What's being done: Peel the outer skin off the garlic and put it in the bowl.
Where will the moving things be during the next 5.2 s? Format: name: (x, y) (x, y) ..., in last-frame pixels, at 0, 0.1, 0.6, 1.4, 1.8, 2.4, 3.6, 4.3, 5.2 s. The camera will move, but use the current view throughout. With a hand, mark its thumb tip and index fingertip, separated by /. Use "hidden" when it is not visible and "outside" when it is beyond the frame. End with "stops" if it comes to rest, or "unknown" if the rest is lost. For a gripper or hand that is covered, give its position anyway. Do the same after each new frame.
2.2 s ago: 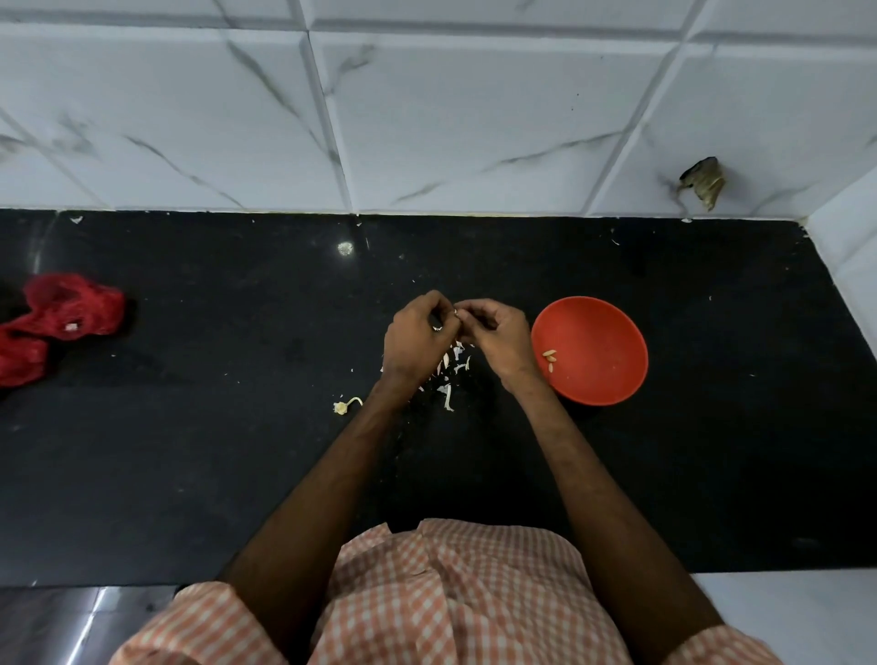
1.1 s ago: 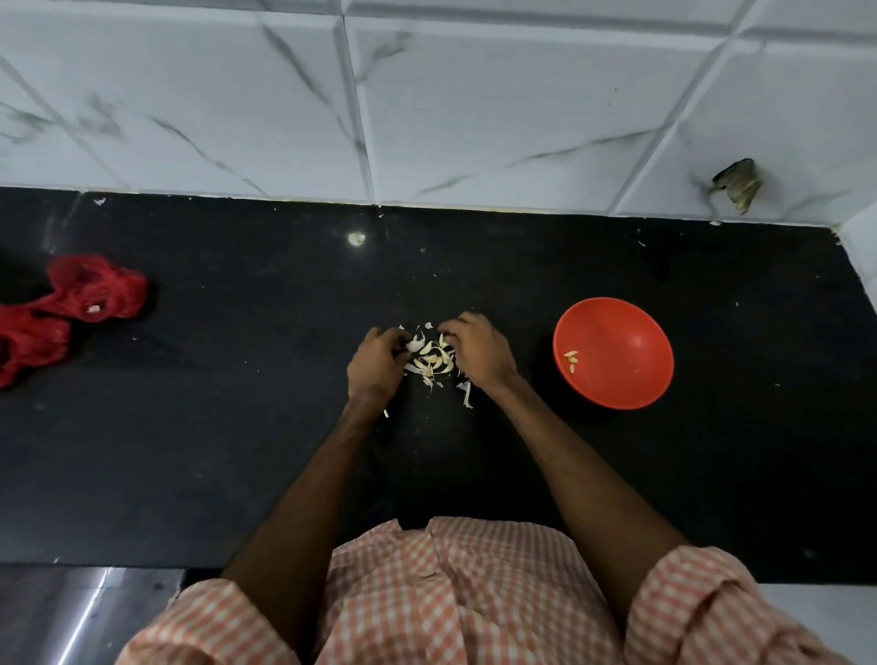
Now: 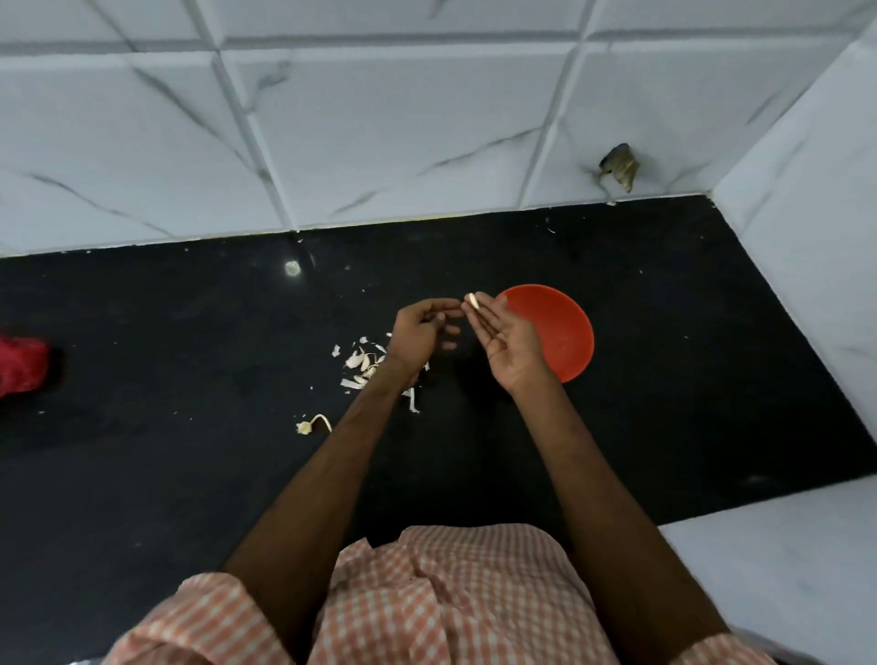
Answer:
small garlic clove: (473, 300) (506, 309) (521, 344) stops
small garlic clove: hidden hidden hidden hidden hidden (416, 355) (408, 335) (400, 329) (421, 316)
left hand: (438, 320)/(456, 310) (465, 322)/(480, 311) (382, 340)/(391, 337) (379, 350)/(381, 344) (392, 355)/(395, 353) (409, 357)/(409, 365) (400, 341)/(408, 356) (398, 334)/(401, 348) (386, 342)/(397, 360)
right hand: (493, 300)/(473, 301) (529, 306)/(506, 308) (451, 348)/(441, 335) (427, 362)/(419, 356) (447, 371)/(427, 351) (428, 355)/(418, 348) (413, 338)/(410, 338) (401, 326)/(404, 328) (429, 306)/(426, 314)

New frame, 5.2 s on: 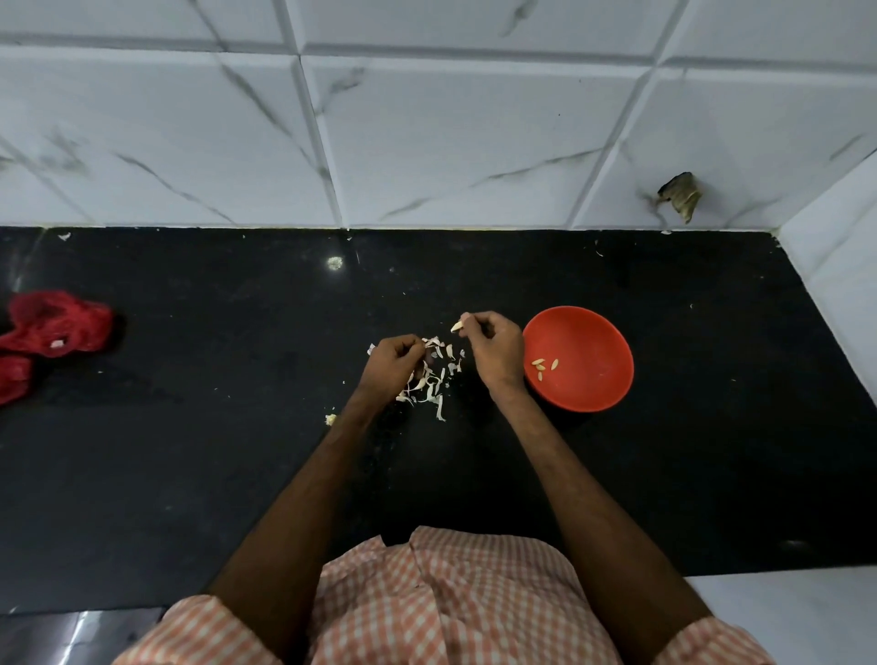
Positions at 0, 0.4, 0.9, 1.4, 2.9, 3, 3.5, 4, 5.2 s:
small garlic clove: (458, 325) (444, 327) (451, 333) (453, 329) (439, 322) (440, 323) (432, 325) (443, 323) (436, 314)
left hand: (420, 347)/(429, 366) (437, 331)/(438, 349) (444, 330)/(444, 350) (451, 333)/(440, 331) (432, 322)/(442, 328) (434, 324)/(441, 332) (423, 324)/(428, 328) (435, 325)/(437, 321) (424, 313)/(423, 318)
right hand: (467, 316)/(463, 324) (448, 324)/(447, 330) (457, 329)/(450, 334) (462, 320)/(459, 326) (447, 317)/(443, 324) (447, 317)/(444, 327) (454, 332)/(449, 324) (453, 321)/(447, 325) (441, 313)/(448, 320)

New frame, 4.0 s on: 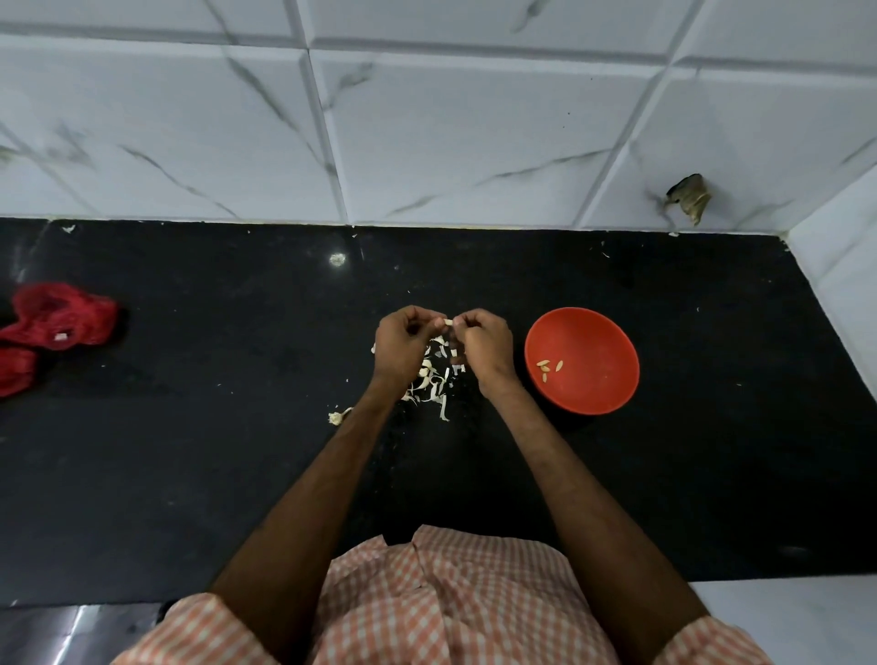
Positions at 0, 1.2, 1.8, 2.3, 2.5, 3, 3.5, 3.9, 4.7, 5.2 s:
small garlic clove: (448, 322) (441, 313) (447, 312) (466, 317) (497, 320) (553, 374) stops
left hand: (440, 324)/(442, 320) (428, 312)/(428, 317) (430, 311)/(433, 320) (425, 325)/(428, 319) (451, 330)/(459, 326) (476, 336)/(487, 328) (411, 388)/(413, 368) (409, 360)/(412, 360) (414, 355)/(415, 353) (412, 347)/(415, 348)
right hand: (458, 321)/(451, 325) (447, 312)/(453, 320) (445, 324)/(441, 304) (467, 330)/(468, 313) (510, 320)/(501, 314) (569, 343)/(555, 342) (445, 397)/(438, 382) (467, 360)/(462, 350) (421, 351)/(423, 347) (423, 361)/(424, 350)

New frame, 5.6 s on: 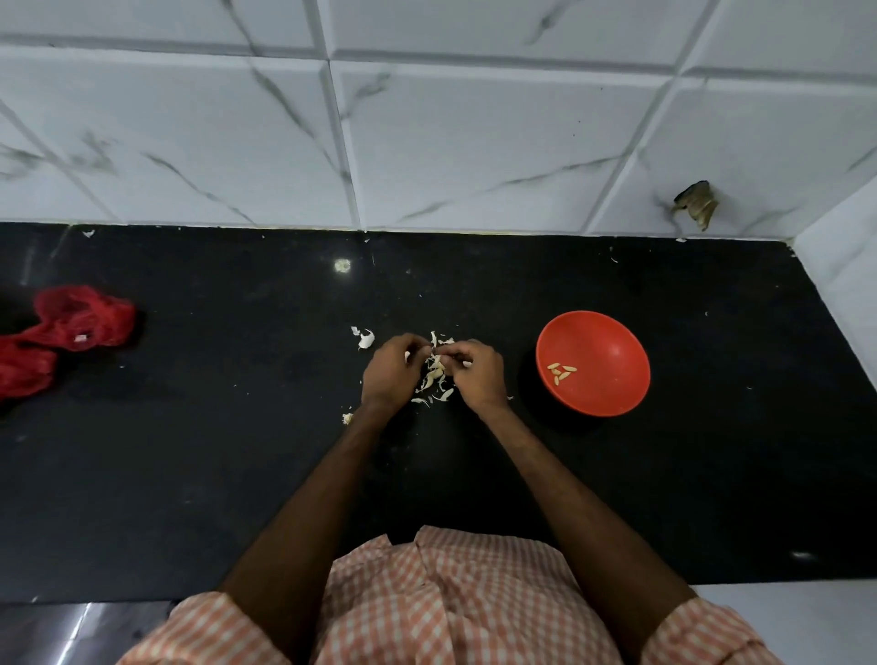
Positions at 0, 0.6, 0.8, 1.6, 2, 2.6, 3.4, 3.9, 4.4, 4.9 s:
plump white garlic clove: (367, 339) (367, 339) (367, 339) (358, 343) (378, 340) (393, 343) (416, 339) (420, 339) stops
left hand: (427, 349)/(427, 348) (431, 353)/(435, 353) (421, 349)/(422, 349) (358, 345)/(358, 347) (378, 344)/(375, 338) (390, 348)/(396, 341) (414, 348)/(413, 344) (417, 344)/(420, 342) stops
right hand: (443, 362)/(437, 352) (437, 351)/(441, 350) (428, 347)/(431, 346) (406, 361)/(405, 353) (425, 343)/(421, 346) (435, 360)/(431, 365) (425, 343)/(423, 338) (424, 339)/(425, 340) (428, 331)/(426, 336) (434, 333)/(430, 336)

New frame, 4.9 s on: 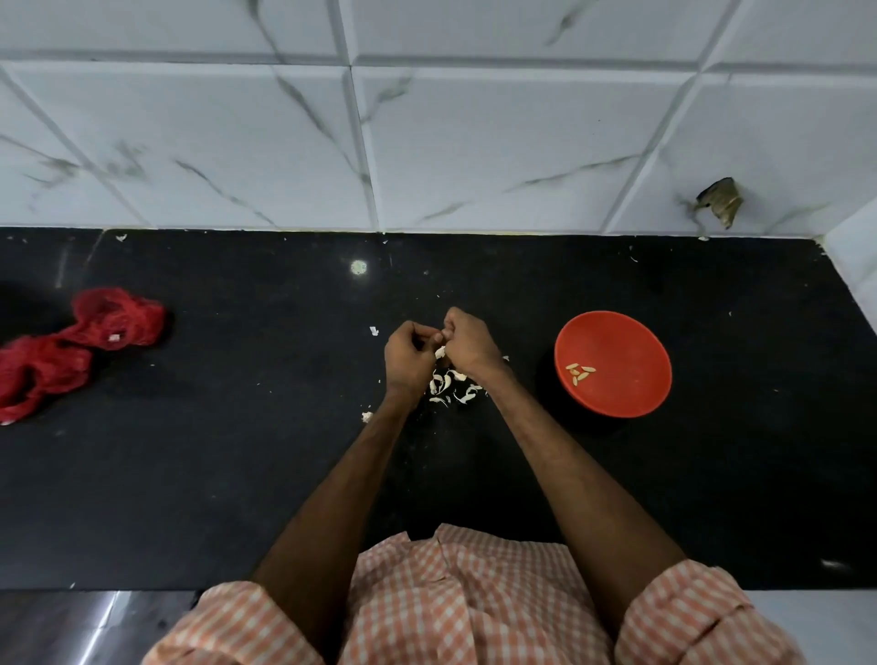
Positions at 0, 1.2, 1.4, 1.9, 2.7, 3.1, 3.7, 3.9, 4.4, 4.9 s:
plump white garlic clove: (443, 333) (442, 330) (444, 324) (439, 318) (443, 313) (448, 322) (456, 317) stops
left hand: (439, 337)/(437, 337) (436, 339)/(439, 337) (442, 332)/(441, 332) (439, 328)/(444, 320) (436, 321)/(441, 318) (442, 331)/(435, 323) (449, 320)/(454, 331) (445, 323)/(450, 331) (448, 327)/(454, 329) (452, 327)/(451, 343)
right hand: (453, 332)/(448, 335) (453, 330)/(450, 331) (455, 324)/(452, 326) (445, 321)/(444, 324) (455, 329)/(459, 318) (455, 320)/(451, 321) (463, 315)/(462, 313) (460, 314)/(456, 311) (465, 323)/(457, 322) (463, 322)/(466, 305)

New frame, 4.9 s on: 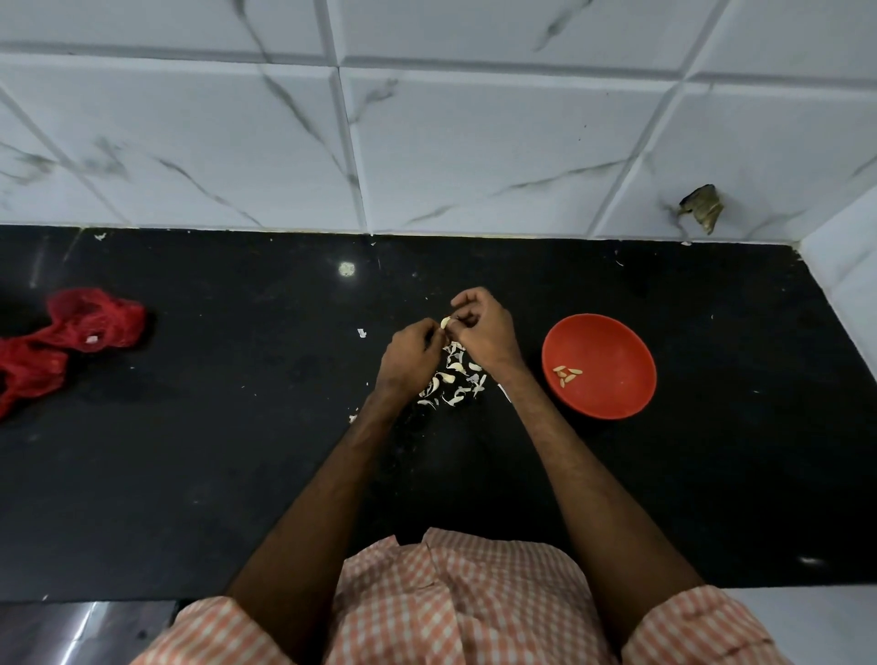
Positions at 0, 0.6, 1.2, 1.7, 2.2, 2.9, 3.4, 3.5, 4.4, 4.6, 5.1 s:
plump white garlic clove: (445, 322) (447, 317) (445, 310) (436, 305) (444, 316) (447, 305) (446, 303) (448, 304) (446, 310) (444, 309) (441, 305)
left hand: (440, 329)/(439, 346) (442, 321)/(450, 335) (437, 317)/(442, 328) (426, 311)/(433, 326) (437, 315)/(441, 329) (439, 302)/(454, 320) (436, 317)/(440, 315) (437, 324)/(431, 306) (441, 313)/(440, 319) stops
right hand: (451, 325)/(454, 307) (449, 321)/(470, 298) (447, 316)/(467, 291) (449, 323)/(458, 303) (448, 306)/(451, 315) (455, 291)/(452, 316) (457, 307)/(449, 301) (457, 313)/(450, 302) (450, 313)/(451, 308) stops

